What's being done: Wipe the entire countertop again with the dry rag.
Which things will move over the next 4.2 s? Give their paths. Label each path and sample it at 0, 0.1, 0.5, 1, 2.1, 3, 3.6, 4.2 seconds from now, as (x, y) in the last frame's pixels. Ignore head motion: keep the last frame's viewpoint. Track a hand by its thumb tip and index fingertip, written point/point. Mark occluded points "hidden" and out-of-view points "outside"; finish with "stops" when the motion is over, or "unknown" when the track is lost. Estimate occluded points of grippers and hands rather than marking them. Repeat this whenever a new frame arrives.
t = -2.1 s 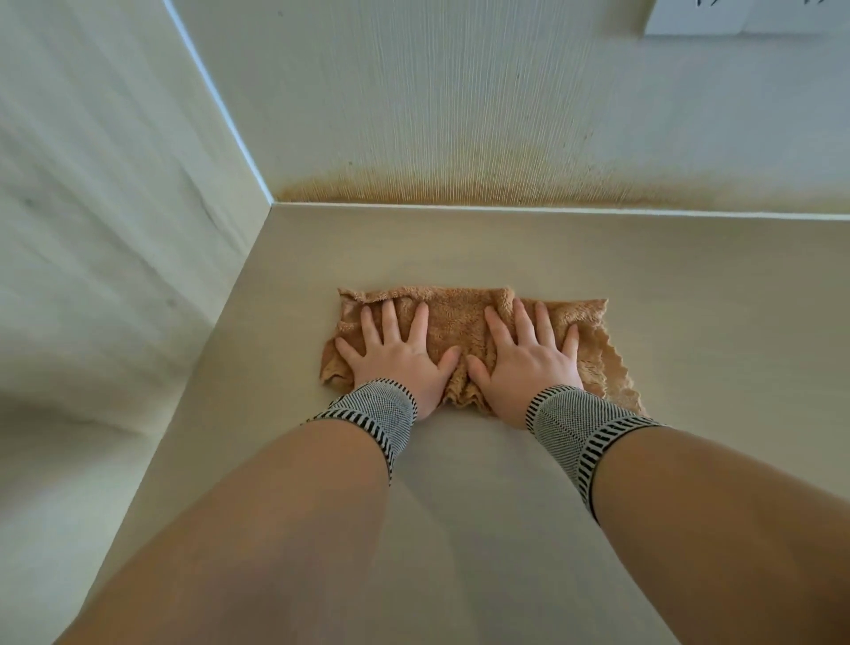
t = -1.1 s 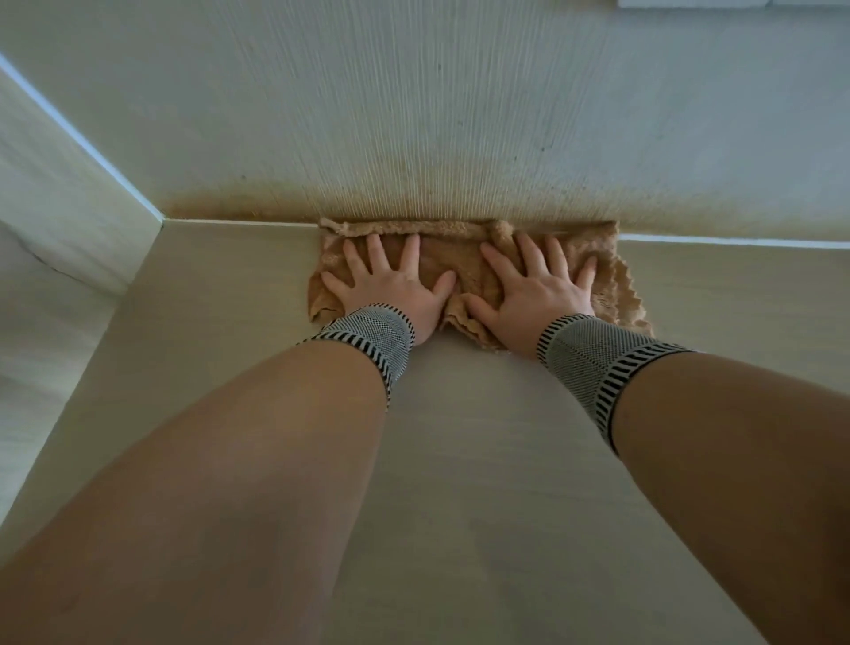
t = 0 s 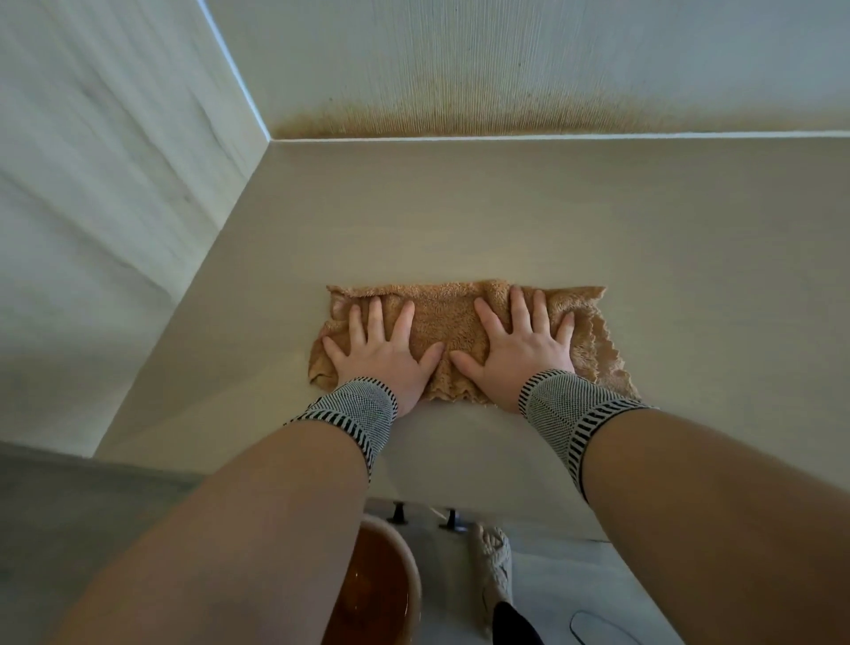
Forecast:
orange-brown rag: (461, 340) (464, 366) (527, 430) (549, 336) (570, 165) (663, 261) (708, 451) (820, 384)
left hand: (438, 338)/(407, 299) (440, 367)/(406, 322) (506, 423)/(459, 370) (531, 330)/(490, 287) (564, 158)/(528, 139) (647, 261)/(607, 225) (697, 451)/(630, 389) (828, 387)/(753, 334)
right hand: (452, 347)/(481, 293) (454, 374)/(483, 316) (531, 432)/(548, 371) (549, 336)/(571, 290) (577, 163)/(574, 138) (666, 262)/(682, 221) (730, 460)/(730, 390) outside/(847, 323)

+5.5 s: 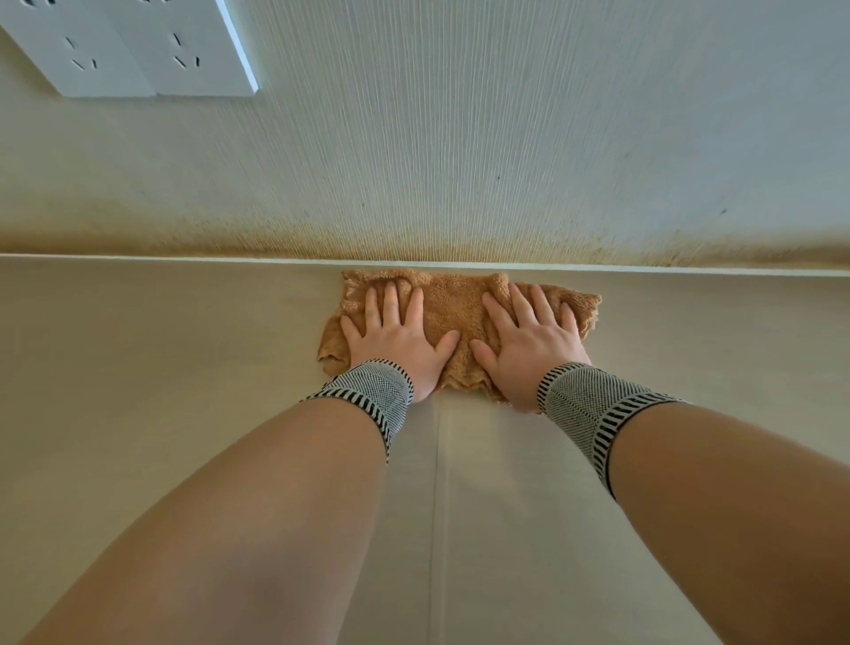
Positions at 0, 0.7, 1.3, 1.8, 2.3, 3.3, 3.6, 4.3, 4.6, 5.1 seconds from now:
orange-brown rag: (460, 330) (494, 357) (555, 643) outside (721, 497) (732, 319) (786, 375) outside outside outside
left hand: (453, 325)/(415, 283) (482, 352)/(446, 305) (520, 580)/(460, 500) outside/(603, 607) (668, 466)/(602, 398) (696, 318)/(646, 275) (732, 365)/(673, 313) outside/(797, 532) outside outside/(832, 382)
right hand: (472, 335)/(486, 287) (506, 361)/(527, 309) (557, 606)/(569, 503) outside/(738, 621) (706, 485)/(705, 408) (720, 327)/(734, 281) (762, 377)/(771, 322) outside outside outside

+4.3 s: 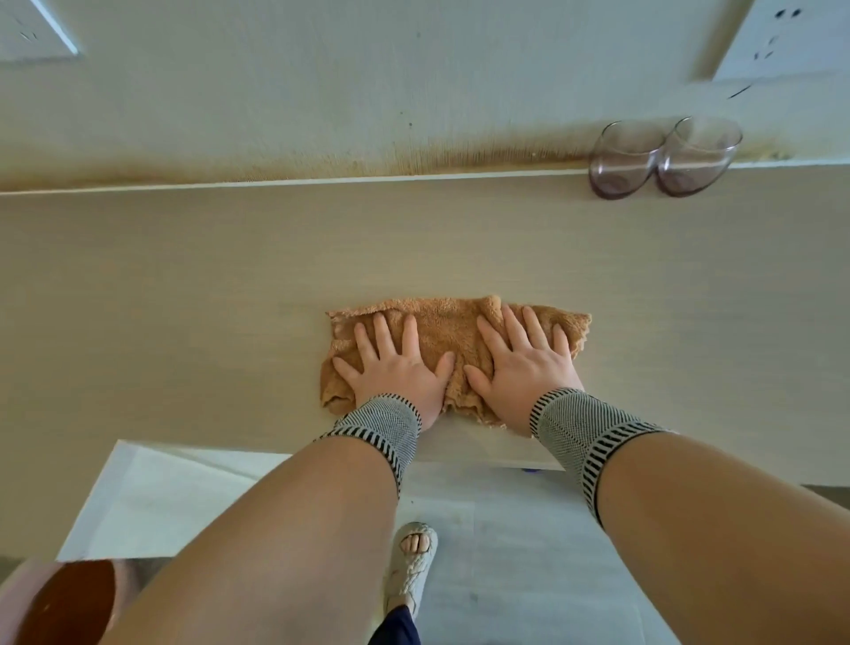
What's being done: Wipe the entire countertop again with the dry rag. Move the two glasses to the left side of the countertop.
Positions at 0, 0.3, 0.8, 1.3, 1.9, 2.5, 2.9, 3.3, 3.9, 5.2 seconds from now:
orange-brown rag: (454, 356) (531, 368) (525, 258) (509, 184) (541, 207) (673, 235) (680, 226) (680, 226) (680, 226) hidden
purple-tinted drinking glass: (623, 161) (623, 161) (623, 161) (623, 161) (623, 161) (623, 161) (620, 166) (611, 158) (391, 145) (146, 192)
purple-tinted drinking glass: (697, 157) (697, 157) (697, 157) (697, 157) (697, 157) (697, 157) (689, 157) (681, 153) (468, 136) (202, 186)
left hand: (448, 347)/(407, 312) (514, 365)/(470, 324) (512, 266)/(477, 236) (506, 198)/(487, 176) (532, 218)/(506, 195) (644, 221)/(598, 220) (660, 176)/(589, 163) (654, 168)/(585, 153) (430, 155)/(361, 149) (155, 196)/(115, 194)
right hand: (465, 359)/(481, 309) (539, 370)/(551, 318) (532, 264)/(544, 230) (517, 195)/(518, 181) (546, 218)/(540, 198) (680, 217)/(684, 223) (676, 173)/(744, 135) (659, 164)/(714, 136) (445, 157)/(494, 110) (166, 204)/(217, 165)

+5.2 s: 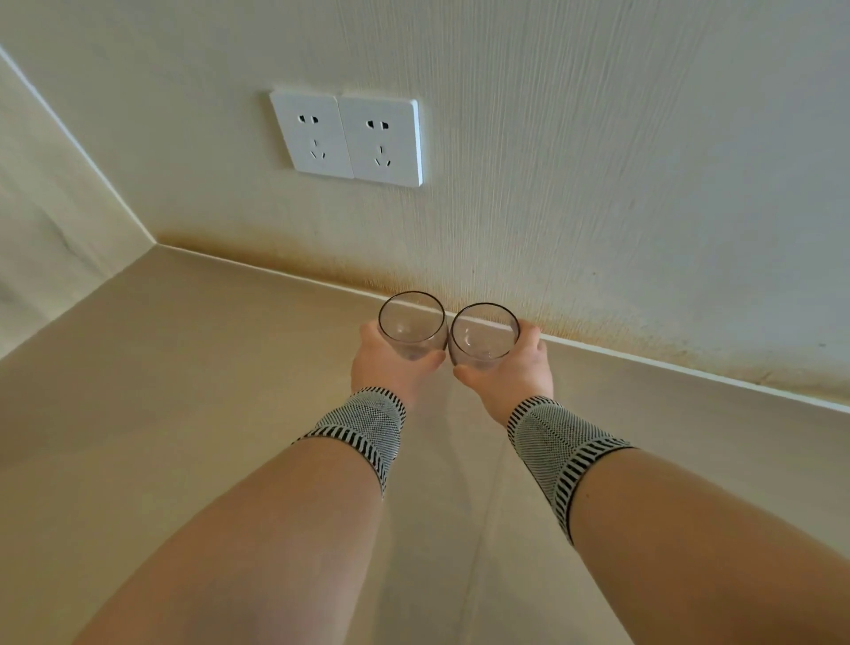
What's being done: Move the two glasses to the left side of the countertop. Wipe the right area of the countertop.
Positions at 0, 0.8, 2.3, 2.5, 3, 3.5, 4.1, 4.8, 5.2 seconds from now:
left hand: (441, 349)/(389, 329) (435, 365)/(376, 360) outside outside outside/(838, 435) outside/(829, 409) outside outside outside
right hand: (456, 365)/(515, 320) (485, 382)/(545, 325) outside outside outside outside outside outside outside

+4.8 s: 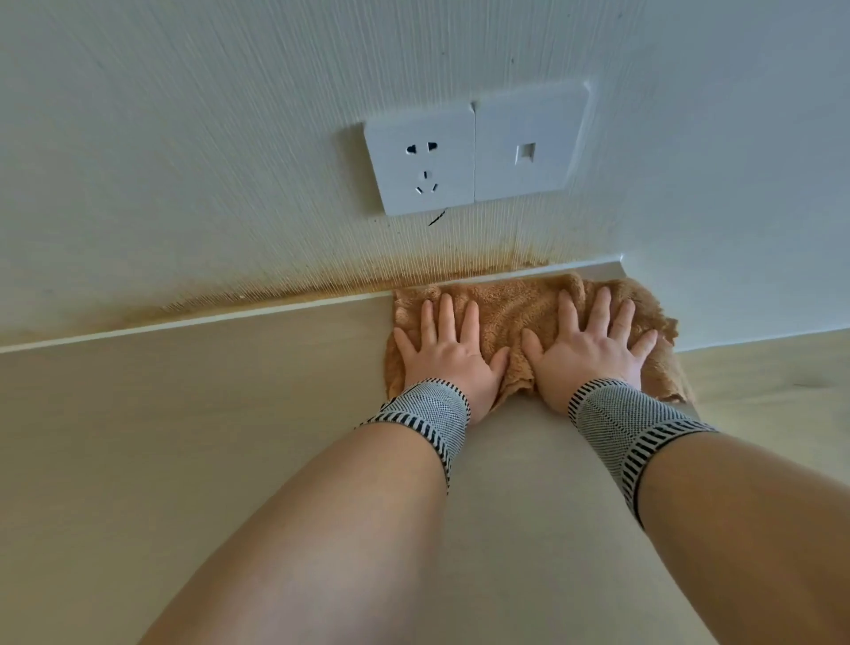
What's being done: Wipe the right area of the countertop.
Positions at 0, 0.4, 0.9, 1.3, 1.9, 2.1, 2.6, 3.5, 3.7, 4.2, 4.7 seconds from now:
orange-brown rag: (523, 338) (456, 374) (262, 455) (300, 517) (606, 597) outside outside outside outside outside outside
left hand: (503, 342)/(469, 296) (427, 380)/(402, 329) (233, 467)/(197, 416) (274, 513)/(220, 466) (582, 597)/(513, 503) outside/(521, 572) outside outside outside outside outside
right hand: (526, 327)/(570, 289) (458, 362)/(504, 319) (256, 457)/(302, 390) (290, 532)/(305, 458) (614, 603)/(656, 514) outside/(673, 565) outside/(444, 617) outside outside outside outside

